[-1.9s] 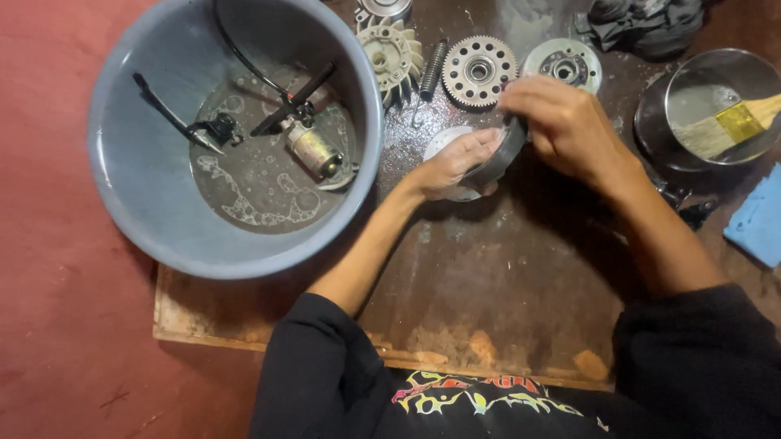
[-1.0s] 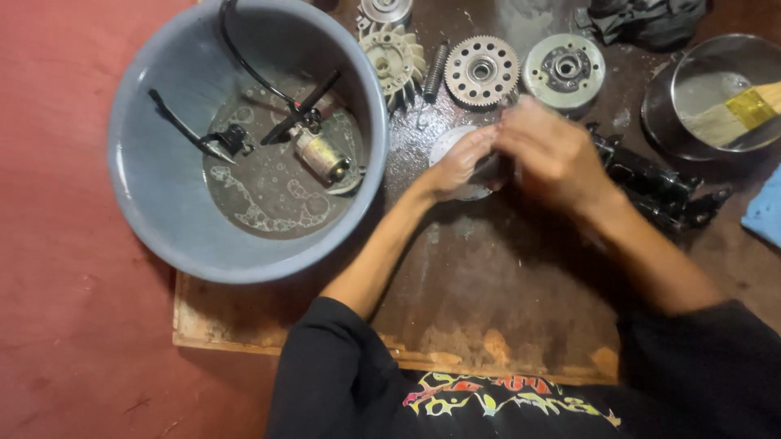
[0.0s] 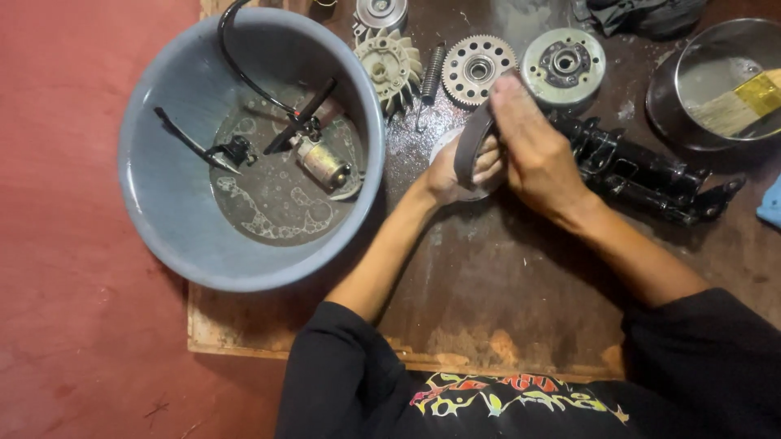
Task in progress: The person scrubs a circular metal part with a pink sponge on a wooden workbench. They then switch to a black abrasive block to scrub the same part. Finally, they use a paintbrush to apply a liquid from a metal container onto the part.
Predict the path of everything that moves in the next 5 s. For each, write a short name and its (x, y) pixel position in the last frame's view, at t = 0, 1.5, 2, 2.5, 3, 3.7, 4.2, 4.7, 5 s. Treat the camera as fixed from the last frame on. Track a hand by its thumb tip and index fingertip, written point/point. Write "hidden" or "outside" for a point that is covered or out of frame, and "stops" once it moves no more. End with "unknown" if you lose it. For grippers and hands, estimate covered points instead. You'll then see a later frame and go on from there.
curved dark metal brake shoe: (471, 144) (474, 155) (481, 157) (489, 149) (511, 125) stops
left hand: (480, 128)/(491, 145) (486, 141)/(497, 149) (487, 138)/(508, 135) (491, 139)/(511, 152) (510, 137)/(516, 143) (516, 144)/(519, 140) stops
right hand: (498, 129)/(481, 106) (496, 144)/(475, 136) (510, 135)/(476, 135) (516, 122)/(485, 105) (525, 108)/(514, 84) (510, 104)/(508, 91) (507, 106)/(508, 97) (508, 108)/(511, 96) (506, 109)/(513, 101)

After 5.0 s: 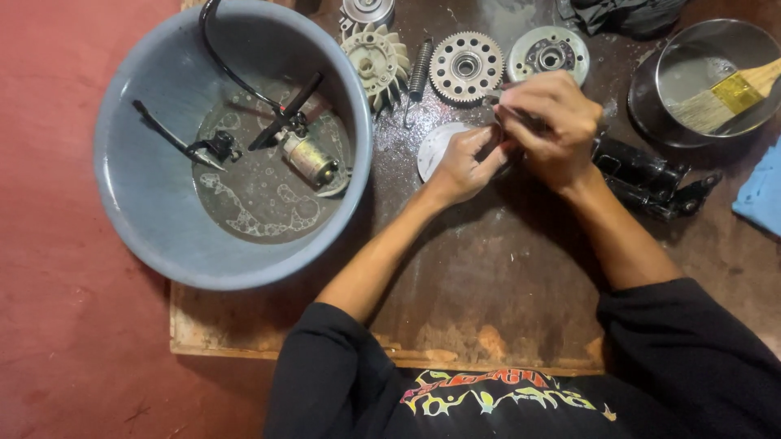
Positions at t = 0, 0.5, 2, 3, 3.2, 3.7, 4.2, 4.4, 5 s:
small gray sandpaper piece: (528, 118) (529, 111) hidden (526, 132) (525, 135) (517, 144) (511, 102) (506, 123) hidden
left hand: (508, 147)/(510, 141) (510, 147)/(513, 140) (501, 136)/(499, 143) (502, 137)/(496, 146) (500, 139)/(492, 148) (495, 140)/(494, 141) (502, 143)/(505, 137) (496, 132)/(502, 124) (496, 135)/(497, 138)
right hand: (500, 107)/(507, 98) (501, 107)/(509, 95) (509, 104)/(505, 93) (519, 114)/(513, 96) (508, 124)/(513, 100) (500, 121)/(517, 105) (491, 100)/(526, 111) (495, 110)/(515, 120) (505, 89)/(519, 114)

